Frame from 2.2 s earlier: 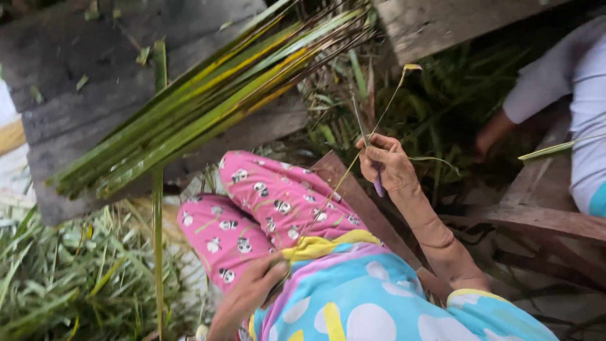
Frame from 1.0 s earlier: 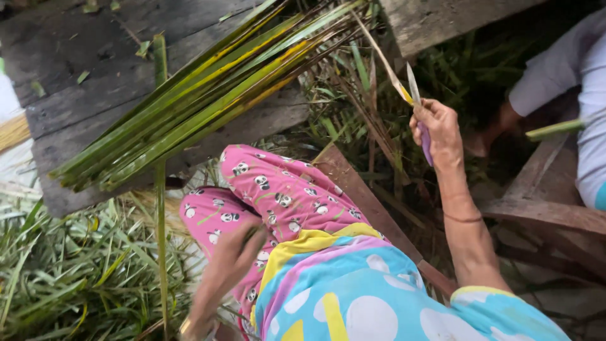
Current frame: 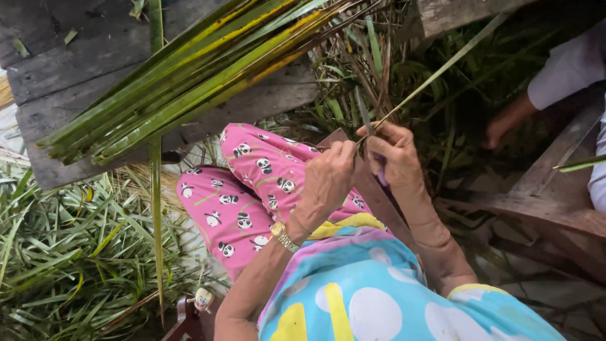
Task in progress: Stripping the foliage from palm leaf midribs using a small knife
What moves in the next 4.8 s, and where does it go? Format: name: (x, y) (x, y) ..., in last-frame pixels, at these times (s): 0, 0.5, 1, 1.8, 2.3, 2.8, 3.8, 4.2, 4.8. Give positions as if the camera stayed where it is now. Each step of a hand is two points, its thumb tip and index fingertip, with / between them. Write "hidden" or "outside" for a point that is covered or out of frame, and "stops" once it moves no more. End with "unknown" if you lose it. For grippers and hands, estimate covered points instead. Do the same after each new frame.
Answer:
small knife with purple handle: (370, 134) (395, 109) (438, 79) (322, 155) (346, 151) (327, 170) (342, 159) (374, 149) (364, 152)
thin palm leaf midrib: (402, 102) (383, 119) (360, 139) (219, 140) (277, 169) (289, 174) (322, 164) (325, 166) (323, 147)
left hand: (356, 160)/(352, 155) (327, 182)/(330, 176) (279, 220)/(285, 201) (279, 143)/(271, 130) (333, 178)/(318, 160) (317, 171)/(326, 165) (332, 161)/(336, 163) (323, 172)/(329, 176) (322, 156)/(329, 158)
right hand: (368, 141)/(364, 132) (392, 114)/(387, 107) (444, 70)/(432, 68) (332, 171)/(317, 155) (342, 131)/(330, 120) (329, 177)/(313, 163) (339, 159)/(332, 146) (364, 126)/(360, 119) (357, 146)/(348, 131)

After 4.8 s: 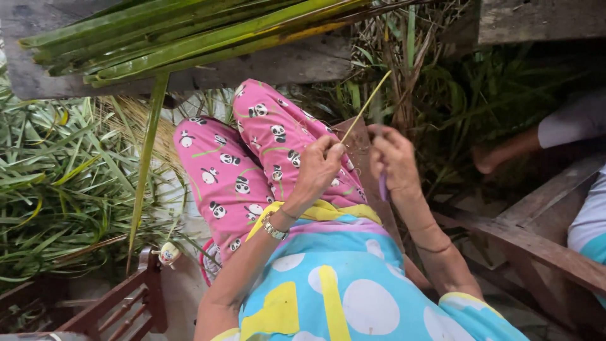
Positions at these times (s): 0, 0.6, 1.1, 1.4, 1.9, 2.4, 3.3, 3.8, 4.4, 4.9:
small knife with purple handle: (381, 156) (395, 143) (363, 152) (403, 135) (350, 156) (398, 128) (427, 143) (337, 137) (367, 137) (361, 151)
thin palm leaf midrib: (343, 140) (344, 163) (352, 152) (343, 164) (347, 144) (319, 151) (309, 181) (175, 214) (182, 223) hidden
left hand: (340, 149)/(346, 152) (340, 170)/(341, 176) (343, 160)/(346, 168) (334, 175)/(335, 185) (335, 162)/(342, 157) (308, 171)/(311, 176) (288, 207)/(293, 198) (171, 231)/(170, 226) (173, 219)/(173, 214) (185, 175)/(172, 177)
right hand: (375, 148)/(371, 131) (393, 119)/(388, 113) (362, 155)/(358, 142) (409, 113)/(402, 106) (344, 159)/(346, 157) (395, 114)/(391, 109) (448, 114)/(438, 96) (335, 132)/(328, 133) (360, 128)/(360, 133) (354, 144)/(352, 145)

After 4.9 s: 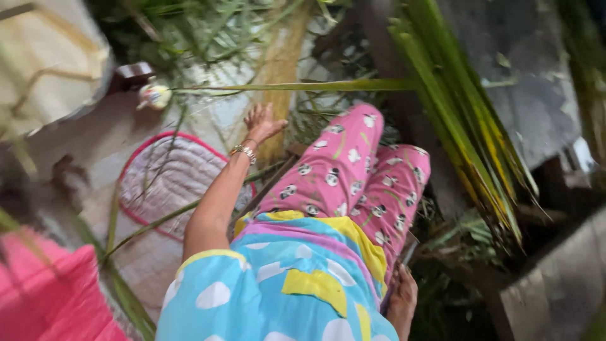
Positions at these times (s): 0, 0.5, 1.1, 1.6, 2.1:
small knife with purple handle: (400, 275) (402, 275) (416, 275) (423, 276) (465, 268)
long green palm leaflet: (336, 85) (341, 92) (454, 47) hidden hidden
left hand: (285, 121)/(270, 104) (337, 95)/(333, 82) (425, 68)/(425, 53) (496, 32)/(508, 22) outside
right hand: (402, 266)/(399, 264) (406, 266)/(404, 267) (420, 266)/(418, 266) (427, 265)/(425, 267) (462, 267)/(471, 255)

